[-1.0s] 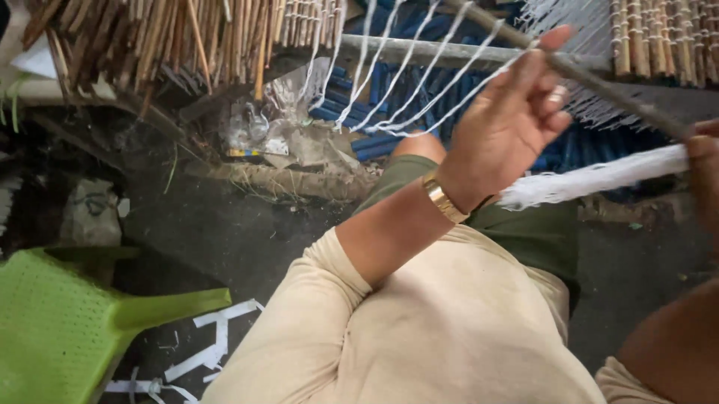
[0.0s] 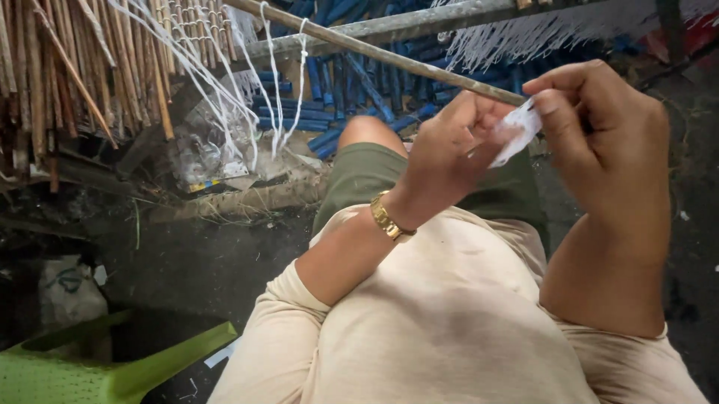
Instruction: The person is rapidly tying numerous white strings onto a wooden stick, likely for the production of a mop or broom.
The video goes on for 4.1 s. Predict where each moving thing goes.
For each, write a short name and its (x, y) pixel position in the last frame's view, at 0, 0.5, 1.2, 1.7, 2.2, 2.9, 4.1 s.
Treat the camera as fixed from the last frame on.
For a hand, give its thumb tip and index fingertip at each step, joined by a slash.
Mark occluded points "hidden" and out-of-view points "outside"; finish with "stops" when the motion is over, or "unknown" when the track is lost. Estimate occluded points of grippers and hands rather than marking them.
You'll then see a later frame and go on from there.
wooden stick with tied white strings: (371, 52) (378, 52) (368, 47) (357, 43) (346, 45) (340, 33) outside
bundle of white strings: (517, 131) (498, 134) (513, 132) (499, 144) (486, 163) (476, 153) (569, 117)
left hand: (514, 130)/(504, 118) (486, 112)/(486, 121) (494, 124)/(511, 113) (488, 123)/(496, 111) (446, 109)/(456, 76) (414, 90)/(419, 95) (346, 125)/(366, 147)
right hand: (549, 94)/(533, 91) (539, 93)/(532, 97) (512, 102)/(538, 103) (522, 103)/(546, 109) (519, 103)/(550, 116) (543, 109)/(527, 85) (645, 38)/(632, 22)

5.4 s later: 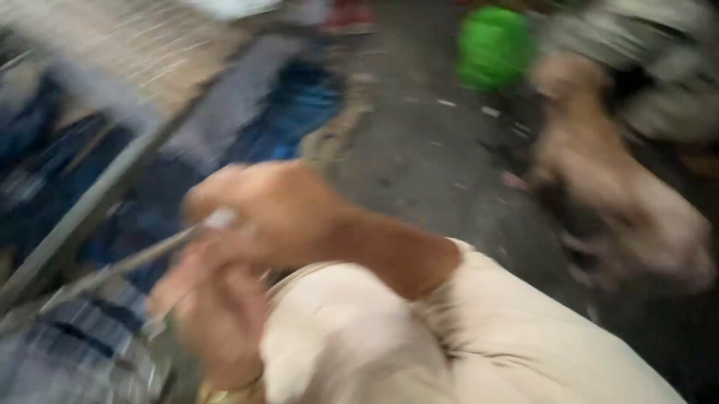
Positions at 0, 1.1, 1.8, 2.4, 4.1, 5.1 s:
wooden stick with tied white strings: (95, 278) (97, 283) outside outside hidden outside
bundle of white strings: (221, 219) (209, 277) (225, 237) (214, 223) (306, 222) (306, 222)
left hand: (209, 250)/(208, 224) (179, 266)/(177, 269) (153, 254)/(152, 248) (156, 246)/(168, 234) (17, 277)/outside (86, 251)/(116, 258)
right hand: (209, 239)/(195, 218) (192, 232)/(173, 232) (189, 186)/(181, 193) (165, 205)/(160, 195) (99, 266)/(74, 235) (145, 195)/(118, 193)

